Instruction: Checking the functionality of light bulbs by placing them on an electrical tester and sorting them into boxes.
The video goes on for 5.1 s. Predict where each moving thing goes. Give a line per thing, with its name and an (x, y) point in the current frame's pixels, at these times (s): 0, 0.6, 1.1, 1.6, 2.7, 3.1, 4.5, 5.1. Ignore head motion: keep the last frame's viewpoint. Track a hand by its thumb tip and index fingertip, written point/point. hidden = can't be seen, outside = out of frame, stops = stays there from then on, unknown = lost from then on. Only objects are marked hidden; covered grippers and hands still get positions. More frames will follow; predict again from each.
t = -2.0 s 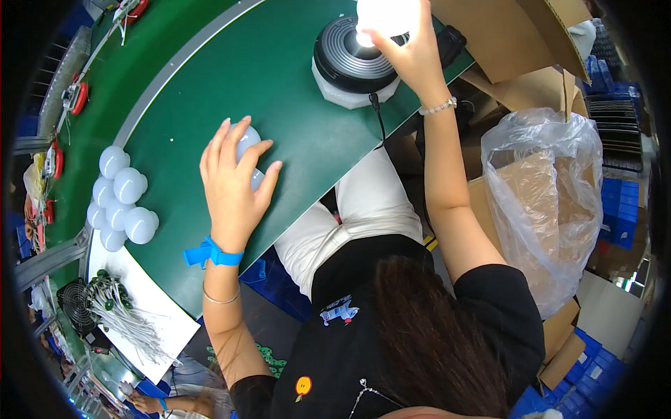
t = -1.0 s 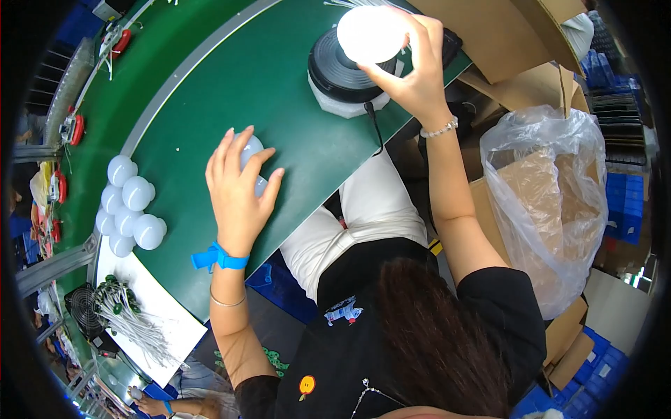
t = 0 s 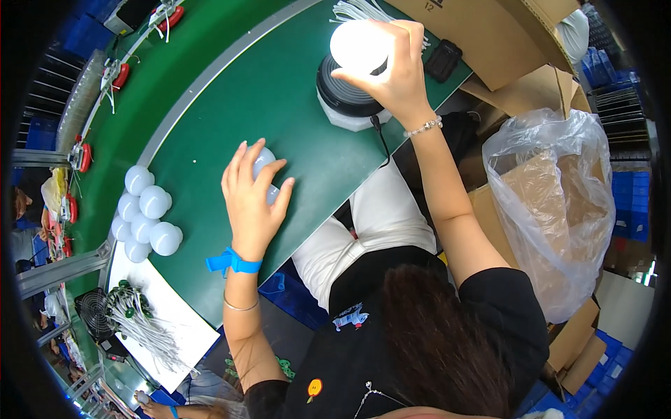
white globe light bulb: (360, 46) (339, 50) (174, 163) (164, 172) stops
white globe light bulb: (261, 163) (261, 163) (260, 164) hidden (374, 50) (376, 45) (368, 47) (365, 48)
left hand: (287, 182)/(280, 167) (297, 177)/(289, 155) (294, 175)/(297, 154) (275, 173)/(265, 135) (264, 165)/(247, 140) (262, 165)/(247, 140) (270, 168)/(272, 169) (268, 166)/(271, 170)
right hand: (338, 74)/(373, 21) (314, 73)/(348, 16) (195, 167)/(164, 151) (166, 140)/(151, 109) (372, 64)/(381, 27) (376, 67)/(384, 24) (350, 73)/(364, 26) (371, 46)/(365, 30)

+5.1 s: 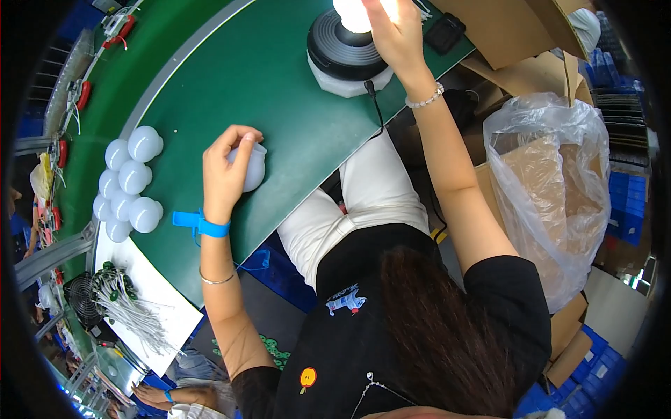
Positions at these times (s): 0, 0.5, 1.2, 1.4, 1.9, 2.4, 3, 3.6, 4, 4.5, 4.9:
white globe light bulb: (363, 8) (362, 10) (362, 4) (378, 7) (357, 13) (363, 20) (375, 18) (361, 13) (362, 16) (356, 15) (354, 16)
right hand: (369, 8)/outside (373, 16)/outside (343, 22)/outside (363, 31)/outside (334, 29)/outside (357, 38)/outside (359, 31)/outside (338, 27)/outside (351, 30)/outside (345, 34)/outside (371, 23)/(367, 2)

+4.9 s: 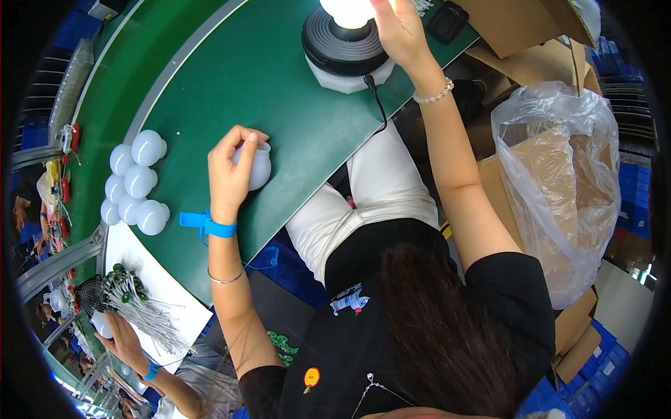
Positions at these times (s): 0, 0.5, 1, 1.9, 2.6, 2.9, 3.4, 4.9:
white globe light bulb: (350, 7) (355, 7) (358, 7) (353, 4) outside outside (187, 178) (163, 192)
white globe light bulb: (253, 167) (253, 167) (253, 167) (253, 167) (253, 167) (250, 167) (239, 245) outside
right hand: (368, 13)/outside (339, 12)/outside (377, 11)/outside (357, 18)/outside (346, 23)/outside (325, 10)/outside (214, 179)/(176, 164) (356, 37)/outside

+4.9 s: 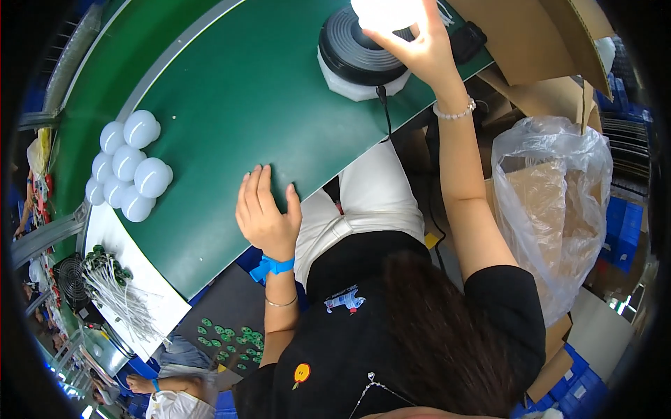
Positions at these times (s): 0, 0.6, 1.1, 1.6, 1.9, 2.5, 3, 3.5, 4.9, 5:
white globe light bulb: (386, 7) (385, 15) (388, 15) (392, 15) (372, 11) (404, 17) (368, 0) (376, 10) (121, 208) (119, 203)
left hand: (283, 185)/(267, 167) (280, 186)/(267, 168) (285, 186)/(270, 170) (285, 185)/(272, 170) (283, 184)/(273, 169) (285, 184)/(276, 170) (285, 184)/(274, 170) (286, 186)/(275, 172) (132, 204)/(109, 208) (130, 203)/(107, 204)
right hand: (378, 47)/(387, 2) (367, 2)/outside (376, 29)/outside (376, 32)/outside (367, 35)/outside (402, 37)/outside (347, 37)/outside (366, 39)/outside (270, 202)/(243, 171) (269, 203)/(242, 174)

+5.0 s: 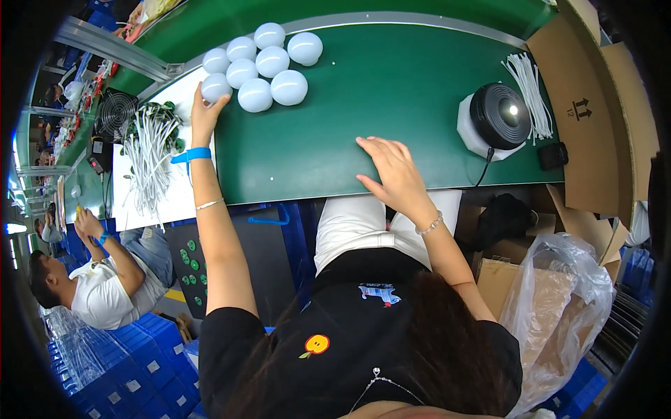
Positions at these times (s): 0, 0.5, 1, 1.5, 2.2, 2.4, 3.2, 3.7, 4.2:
white globe light bulb: (305, 48) (305, 48) (305, 48) (307, 82) (301, 85) stops
white globe light bulb: (288, 87) (287, 88) (254, 98) stops
white globe light bulb: (255, 95) (253, 96) (226, 107) stops
left hand: (228, 94)/(204, 81) (266, 111)/(243, 84) (239, 124)/(207, 103) (249, 162)/(219, 144) (336, 173)/(329, 147) (472, 248)/(492, 231) (524, 337)/(526, 325) (520, 331)/(530, 327) (527, 330)/(534, 325)
right hand: (359, 178)/(360, 141) (296, 111)/(298, 70) (275, 100)/(276, 70) (318, 101)/(303, 67) (412, 231)/(418, 216) (528, 305)/(528, 304) (517, 335)/(520, 335) (482, 337)/(490, 336) (485, 333)/(483, 339)

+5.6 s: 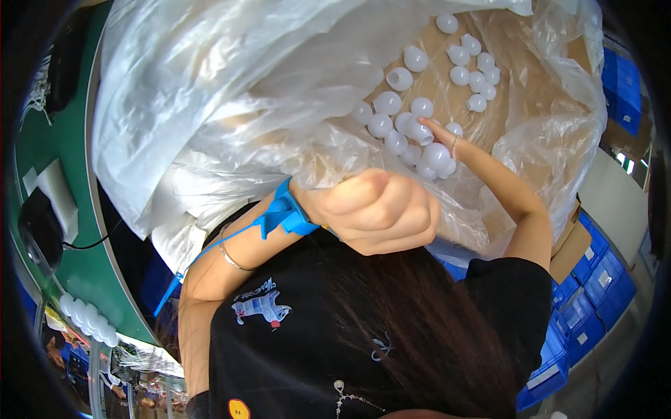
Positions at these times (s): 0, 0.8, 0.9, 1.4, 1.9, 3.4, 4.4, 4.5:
bunch of white light bulbs: (421, 136) hidden hidden hidden (343, 173) (78, 276) stops
white globe light bulb: hidden hidden hidden hidden (352, 259) (109, 265) (26, 187) (24, 236)
left hand: (419, 221)/(419, 199) (439, 185)/(418, 180) (443, 181)/(428, 170) (447, 205)/(457, 192) outside (81, 261)/(58, 267) stops
right hand: (419, 116)/(410, 127) (400, 95)/(398, 62) (395, 78)/(399, 47) (506, 114)/(487, 45) (422, 261)/(322, 122) (124, 269)/(95, 266) unknown

